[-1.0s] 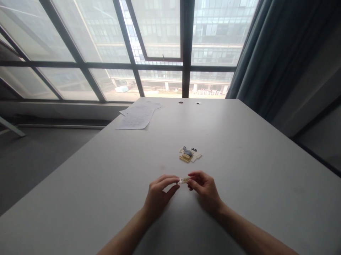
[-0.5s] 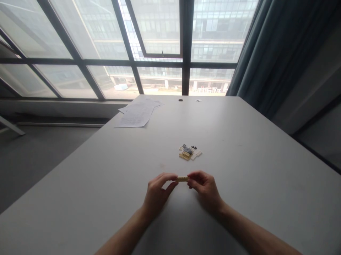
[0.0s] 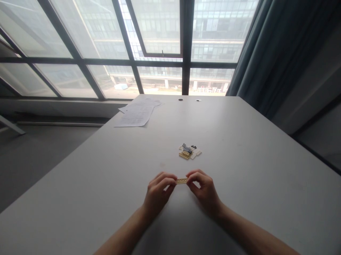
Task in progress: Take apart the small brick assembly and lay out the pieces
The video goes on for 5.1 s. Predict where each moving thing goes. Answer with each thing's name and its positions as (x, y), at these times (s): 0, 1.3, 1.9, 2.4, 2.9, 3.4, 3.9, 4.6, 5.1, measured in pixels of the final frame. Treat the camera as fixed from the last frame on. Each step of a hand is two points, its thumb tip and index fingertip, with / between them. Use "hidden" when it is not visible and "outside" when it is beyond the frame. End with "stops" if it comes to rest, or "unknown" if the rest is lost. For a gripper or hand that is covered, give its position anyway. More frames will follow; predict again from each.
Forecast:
wide tan brick plate: (182, 181) (184, 180) (182, 180) (171, 168) stops
narrow tan brick strip: (183, 157) (183, 157) (183, 157) (183, 157) (183, 157) (182, 159) (181, 170) (180, 180) (180, 178)
left hand: (176, 183)/(176, 187) (180, 185)/(182, 183) (180, 188)/(182, 173) (170, 174)/(172, 163) (171, 176)/(173, 166) (171, 176)/(175, 171) (176, 178)/(178, 169) (180, 184)/(180, 170) (180, 185)/(179, 171)
right hand: (188, 181)/(187, 184) (189, 177)/(187, 184) (183, 185)/(185, 186) (187, 181)/(186, 171) (188, 175)/(185, 170) (185, 165)/(182, 163) (186, 169)/(184, 168) (181, 181)/(177, 178) (180, 182)/(182, 185)

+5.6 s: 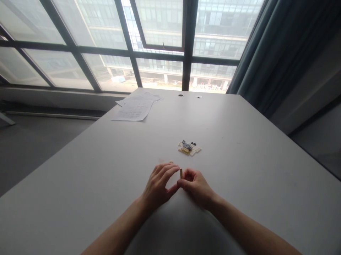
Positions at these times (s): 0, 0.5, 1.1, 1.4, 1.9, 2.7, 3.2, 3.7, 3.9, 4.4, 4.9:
wide tan brick plate: (172, 163) (172, 163) (172, 163) (172, 163) (170, 167) (171, 168) stops
narrow tan brick strip: (181, 175) (180, 174) (180, 174) (180, 176) (178, 167) (175, 168) (175, 169) (175, 169) (175, 169) (175, 169) hidden
narrow tan brick strip: hidden hidden hidden hidden hidden hidden hidden (182, 151) (182, 151) (181, 159) (179, 173)
left hand: (179, 181)/(180, 170) (179, 181)/(181, 169) (179, 182)/(181, 176) (175, 178)/(179, 172) (168, 173)/(171, 161) (170, 173)/(174, 168) (170, 173)/(174, 168) (169, 173)/(173, 166) (170, 173)/(174, 167) (169, 172)/(173, 165) (180, 180)/(178, 165)
right hand: (177, 182)/(184, 182) (178, 179)/(178, 181) (180, 181)/(178, 166) (178, 185)/(177, 168) (176, 176)/(176, 162) (175, 173)/(175, 162) (176, 173)/(174, 162) (181, 161)/(180, 156) (184, 157)/(182, 155) (186, 160)/(183, 163) (181, 177)/(181, 176)

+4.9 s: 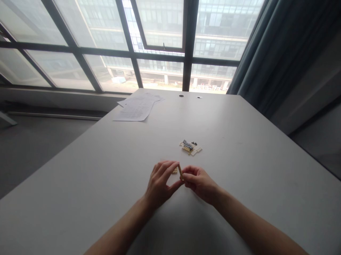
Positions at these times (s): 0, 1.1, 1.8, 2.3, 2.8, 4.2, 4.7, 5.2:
left hand: (182, 179)/(180, 164) (180, 181)/(182, 169) (181, 181)/(182, 169) (182, 180)/(182, 168) (184, 182)/(183, 166) (173, 174)/(179, 172) (175, 173)/(179, 170) (173, 172)/(177, 168)
right hand: (182, 176)/(183, 174) (179, 181)/(178, 185) (178, 183)/(183, 178) (181, 179)/(181, 166) (181, 179)/(179, 168) (178, 173)/(178, 164) (179, 171)/(180, 160) (189, 154)/(185, 148)

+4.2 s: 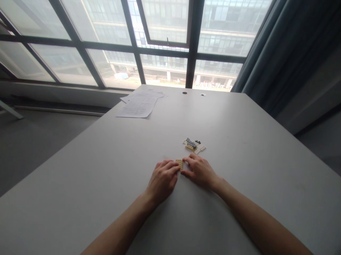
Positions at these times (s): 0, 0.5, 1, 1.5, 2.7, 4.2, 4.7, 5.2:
thick tan brick: (190, 147) (190, 147) (188, 146) (187, 151) (187, 176) (193, 162) (192, 165) (191, 167)
left hand: (177, 173)/(182, 170) (178, 171)/(182, 168) (177, 170)/(181, 167) (177, 170)/(181, 166) (185, 180)/(185, 172) (181, 173)/(182, 168) (184, 178)/(187, 170) (184, 177)/(187, 171)
right hand: (182, 171)/(182, 162) (183, 169)/(183, 158) (192, 152)/(189, 146) (189, 153)/(188, 156) (181, 185)/(185, 173) (193, 165)/(191, 162) (191, 171)/(190, 161) (198, 158)/(197, 151)

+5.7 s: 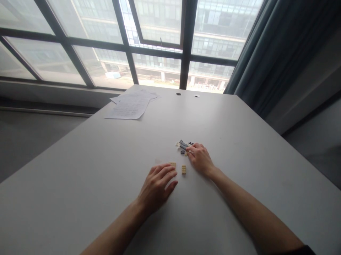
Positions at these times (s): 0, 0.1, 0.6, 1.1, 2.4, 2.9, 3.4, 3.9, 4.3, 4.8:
small tan brick plate: hidden hidden (187, 150) (187, 149) (183, 185) (181, 185) (181, 185) (182, 184) (180, 186) (183, 183)
left hand: (176, 180)/(179, 174) (176, 180)/(179, 174) (176, 180)/(179, 175) (176, 181)/(179, 175) (180, 190)/(183, 183) (179, 187)/(181, 180) (180, 188)/(182, 182) (179, 188)/(183, 184) (180, 190)/(180, 187) (178, 188)/(179, 187)
right hand: (189, 152)/(186, 150) (190, 151)/(187, 148) (187, 149)/(187, 148) (188, 150)/(189, 150) (179, 191)/(185, 191) (184, 184)/(185, 184) (181, 187)/(179, 186) (183, 186)/(180, 179) (182, 190)/(177, 182) (186, 188)/(180, 181)

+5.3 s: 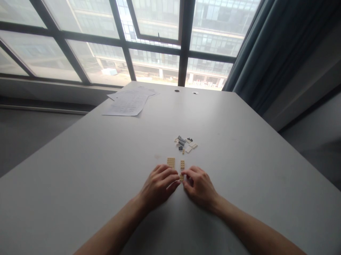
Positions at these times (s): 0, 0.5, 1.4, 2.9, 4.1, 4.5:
dark gray brick strip: (181, 143) (181, 143) (181, 143) (181, 144) (191, 167) (193, 169)
left hand: (179, 181)/(180, 181) (181, 185)/(184, 183) (176, 179)/(179, 178) (173, 173)/(175, 173) (190, 170)/(191, 162) (190, 171)/(192, 163)
right hand: (185, 180)/(180, 174) (190, 169)/(187, 164) (182, 143)/(183, 144) (183, 145)/(180, 145) (193, 171)/(193, 169) (194, 169)/(188, 172)

